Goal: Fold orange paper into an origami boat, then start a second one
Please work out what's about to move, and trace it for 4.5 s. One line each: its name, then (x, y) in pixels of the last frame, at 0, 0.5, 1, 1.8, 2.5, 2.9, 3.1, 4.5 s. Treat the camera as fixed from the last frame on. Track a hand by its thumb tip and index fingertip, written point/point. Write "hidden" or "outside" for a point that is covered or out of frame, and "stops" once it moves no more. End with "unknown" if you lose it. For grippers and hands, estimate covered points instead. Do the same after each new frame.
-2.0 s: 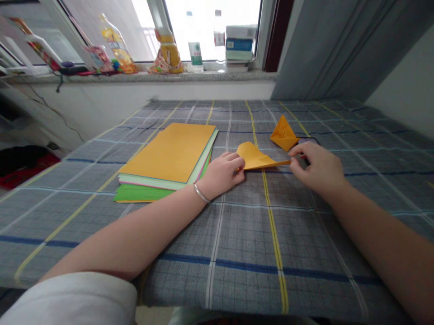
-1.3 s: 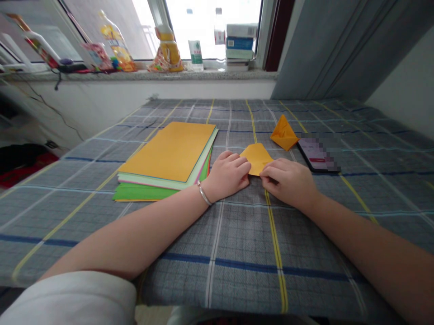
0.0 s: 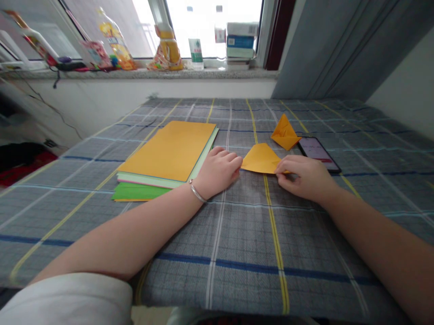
partly folded orange paper sheet: (262, 160) (262, 166) (260, 178) (258, 180) (257, 175) (257, 174) stops
left hand: (237, 168)/(237, 168) (238, 170)/(238, 172) (232, 166)/(235, 167) (251, 183)/(253, 174) (250, 199)/(255, 172) (249, 192)/(255, 177) (247, 190)/(254, 179) (245, 176)/(241, 179)
right hand: (280, 176)/(278, 179) (273, 176)/(266, 164) (278, 172)/(265, 167) (273, 180)/(265, 179) (264, 192)/(257, 185) (270, 191)/(262, 186) (272, 189)/(265, 186) (279, 177)/(279, 181)

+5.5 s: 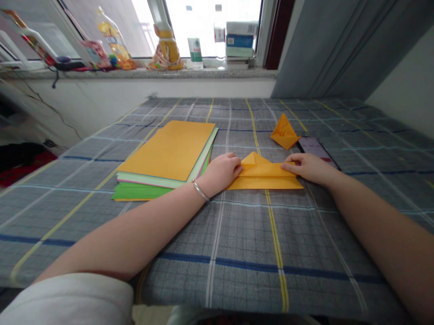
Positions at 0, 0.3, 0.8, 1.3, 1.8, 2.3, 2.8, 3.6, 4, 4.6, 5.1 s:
left hand: (242, 168)/(238, 170) (241, 167)/(236, 171) (245, 170)/(250, 166) (255, 188)/(261, 168) (255, 191)/(265, 173) (256, 191)/(266, 176) (256, 192)/(264, 170) (254, 192)/(259, 178) (254, 192)/(258, 179) (253, 191)/(258, 179) (252, 186)/(256, 181)
right hand: (279, 167)/(283, 170) (279, 169)/(285, 171) (278, 169)/(284, 171) (278, 168)/(288, 171) (282, 170)/(291, 172) (283, 167)/(284, 163) (268, 178)/(260, 181) (278, 179)/(271, 182) (289, 178)/(283, 183) (305, 168)/(304, 173) (269, 172)/(263, 175)

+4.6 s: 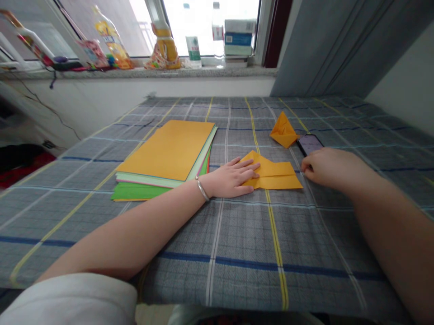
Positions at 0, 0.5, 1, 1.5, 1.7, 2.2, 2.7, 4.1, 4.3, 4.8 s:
partly folded orange paper sheet: (263, 172) (261, 173) (255, 173) (255, 172) (254, 173) (258, 172) (260, 173) (258, 173) (258, 173) (263, 177)
left hand: (253, 190)/(258, 177) (251, 184)/(256, 180) (231, 174)/(234, 178) (226, 168)/(216, 174) (236, 170)/(230, 172) (250, 183)/(257, 179) (248, 182)/(256, 178) (219, 176)/(217, 179) (222, 171)/(217, 176) (248, 192)/(255, 172)
right hand: (305, 166)/(303, 172) (268, 171)/(263, 173) (268, 172)/(264, 173) (270, 171)/(264, 172) (267, 174)/(260, 174) (270, 177)/(262, 179) (283, 172)/(274, 180) (304, 171)/(296, 181) (298, 166)/(295, 174) (275, 169)/(274, 166)

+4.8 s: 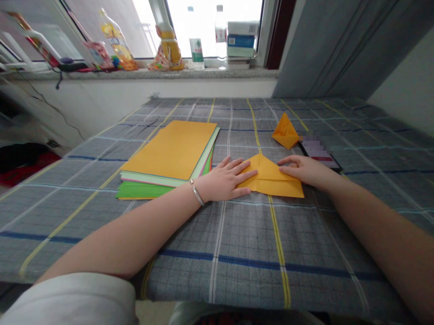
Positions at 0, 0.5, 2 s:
partly folded orange paper sheet: (265, 177) (269, 168) (267, 160)
left hand: (251, 192)/(258, 172) (261, 190)/(271, 168) (241, 162)/(238, 159)
right hand: (277, 170)/(276, 167) (277, 168)/(274, 163) (287, 158)/(282, 153)

